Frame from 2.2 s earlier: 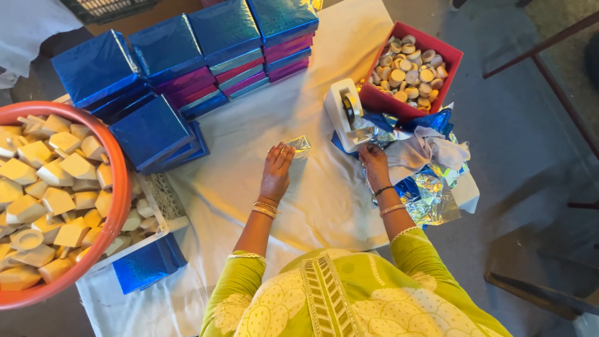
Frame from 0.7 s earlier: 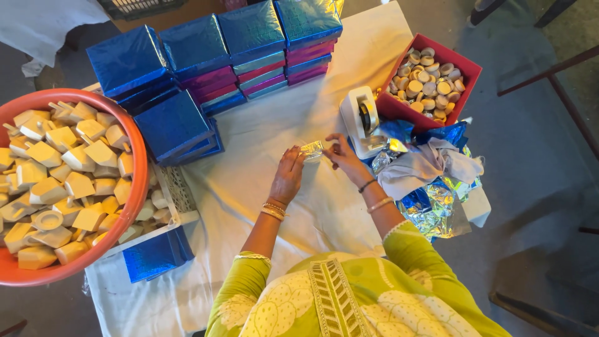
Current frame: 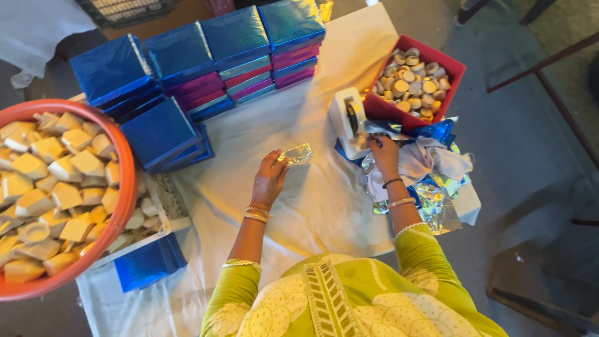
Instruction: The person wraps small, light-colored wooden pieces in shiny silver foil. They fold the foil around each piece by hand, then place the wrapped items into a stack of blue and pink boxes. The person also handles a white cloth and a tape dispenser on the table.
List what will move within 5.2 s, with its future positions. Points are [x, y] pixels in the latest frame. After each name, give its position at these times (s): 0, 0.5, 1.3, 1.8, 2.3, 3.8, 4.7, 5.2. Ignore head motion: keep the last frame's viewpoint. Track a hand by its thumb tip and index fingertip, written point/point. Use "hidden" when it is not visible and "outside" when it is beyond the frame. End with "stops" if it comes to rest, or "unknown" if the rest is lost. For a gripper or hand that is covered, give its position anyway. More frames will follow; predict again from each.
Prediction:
silver foil-wrapped box: [296, 155] [296, 155] [296, 156] [295, 154] [288, 157] [297, 187] [314, 118] [297, 104]
left hand: [288, 168]/[287, 159] [288, 167]/[288, 159] [288, 169]/[285, 161] [286, 169]/[281, 163] [287, 170]/[282, 164] [278, 188]/[281, 184] [261, 191]/[247, 172] [261, 191]/[248, 175]
right hand: [369, 140]/[371, 136] [369, 142]/[370, 143] [357, 163]/[360, 169] [289, 160]/[293, 158] [289, 162]/[297, 147] [319, 179]/[313, 175] [334, 126]/[333, 116] [315, 105]/[313, 103]

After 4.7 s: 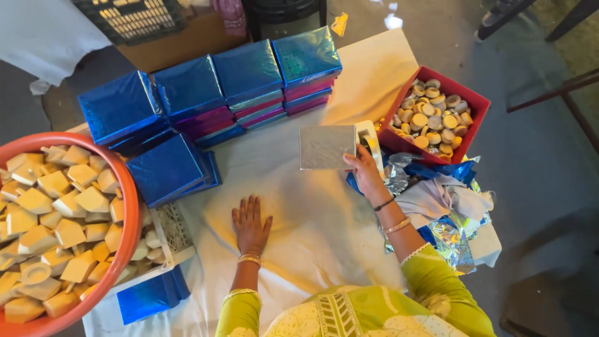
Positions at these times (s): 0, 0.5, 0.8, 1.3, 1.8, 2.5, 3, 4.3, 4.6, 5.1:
silver foil-wrapped box: [328, 147] [310, 128] [313, 124] stops
white cloth: [444, 202] [444, 202] [444, 202] [444, 202] [444, 202] [444, 202] [425, 198] [441, 209] [392, 241] [321, 236]
left hand: [271, 216]/[257, 196] [270, 215]/[258, 199] [270, 216]/[259, 201] [267, 214]/[256, 199] [268, 271]/[247, 257] [238, 262]/[234, 252] [210, 264]/[208, 254] [39, 270]/outside [251, 245]/[232, 230] [329, 250]/[324, 227]
right hand: [348, 156]/[347, 144] [329, 129]/[326, 126] [330, 126]/[333, 120] [313, 211]/[314, 189] [329, 255]/[318, 241] [430, 222]/[437, 215] [411, 212]/[423, 195] [454, 203]/[447, 194] [387, 227]/[383, 210] [334, 222]/[320, 222]

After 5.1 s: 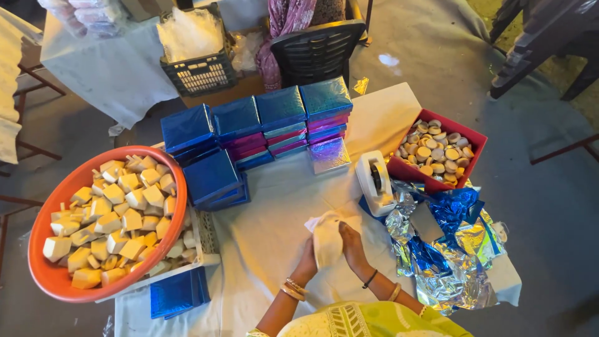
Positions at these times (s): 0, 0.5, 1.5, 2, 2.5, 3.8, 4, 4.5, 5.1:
white cloth: [329, 236] [342, 242] [345, 241] [341, 235] [344, 237] [342, 231] [311, 246] [321, 240] [392, 259]
wooden spinning top: hidden hidden hidden hidden [108, 215] [183, 236] [208, 233] [261, 225] [310, 217]
left hand: [337, 250]/[332, 229] [336, 248]/[341, 233] [317, 220]/[311, 205] [243, 236]/[241, 233] [135, 227]/[114, 216] [185, 237]/[191, 232] [300, 242]/[299, 239] [341, 252]/[341, 241] [312, 229]/[311, 211]
right hand: [342, 225]/[330, 226] [349, 232]/[341, 235] [357, 252]/[356, 231] [356, 248]/[350, 233] [357, 252]/[351, 236] [356, 237]/[353, 228] [322, 248]/[318, 235] [337, 240]/[330, 243] [397, 236]/[399, 234]

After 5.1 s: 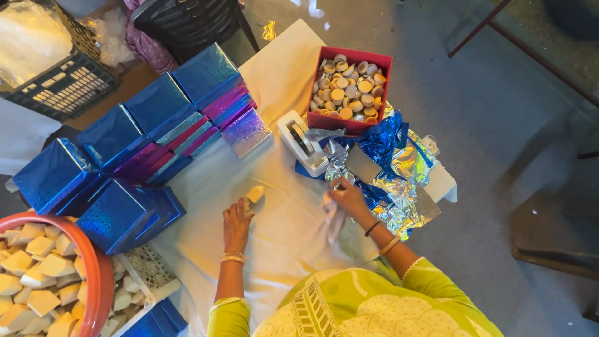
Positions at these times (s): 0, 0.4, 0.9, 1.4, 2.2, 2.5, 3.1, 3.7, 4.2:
white cloth: [333, 213] [374, 122] hidden hidden [336, 178] [317, 219] [286, 210] [288, 220] [293, 215]
small round wooden cup: hidden hidden hidden hidden [312, 165] [288, 215] [290, 170] stops
small round wooden cup: hidden hidden hidden hidden hidden hidden hidden [269, 229] [250, 213]
left hand: [252, 215]/[243, 199] [250, 241]/[234, 227] [250, 263]/[241, 252] [251, 260]/[247, 250] [275, 242]/[262, 224] [281, 236]/[269, 216] [269, 222]/[277, 214] [266, 221]/[268, 215] [250, 250]/[230, 242]
right hand: [331, 191]/[333, 187] [366, 88]/[367, 80] [351, 92]/[352, 84] [347, 90]/[345, 84] [317, 174]/[311, 166] [291, 216]/[291, 215] [274, 210]/[270, 205] [294, 226]/[281, 226] [292, 236]/[274, 230]

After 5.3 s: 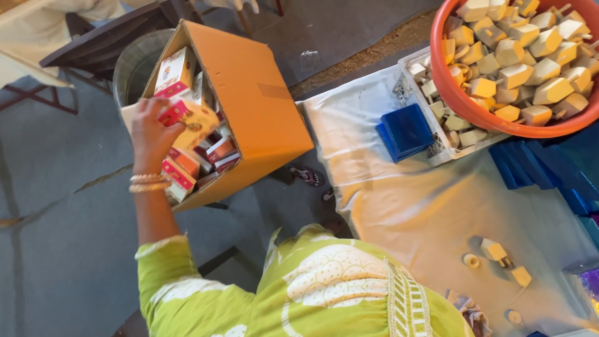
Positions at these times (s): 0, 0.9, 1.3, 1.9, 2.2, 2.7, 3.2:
red and yellow printed box lid: [190, 122] [437, 262] [428, 250] [464, 267] [477, 282] [489, 293] [485, 288]
white cardboard box base: hidden hidden hidden [457, 260] [456, 255] [428, 232] [454, 221]
left hand: [187, 125]/[174, 106] [445, 258]/[453, 248] [441, 233]/[446, 245] [454, 247]/[459, 245] [458, 235]/[466, 230] [426, 220]/[434, 204] [450, 208]/[452, 195]
right hand: [445, 322]/[454, 309] [415, 278]/[458, 274] [407, 266]/[450, 253] [451, 267]/[493, 264] [481, 283]/[508, 274] [513, 296]/[529, 292] [490, 247]/[512, 242]

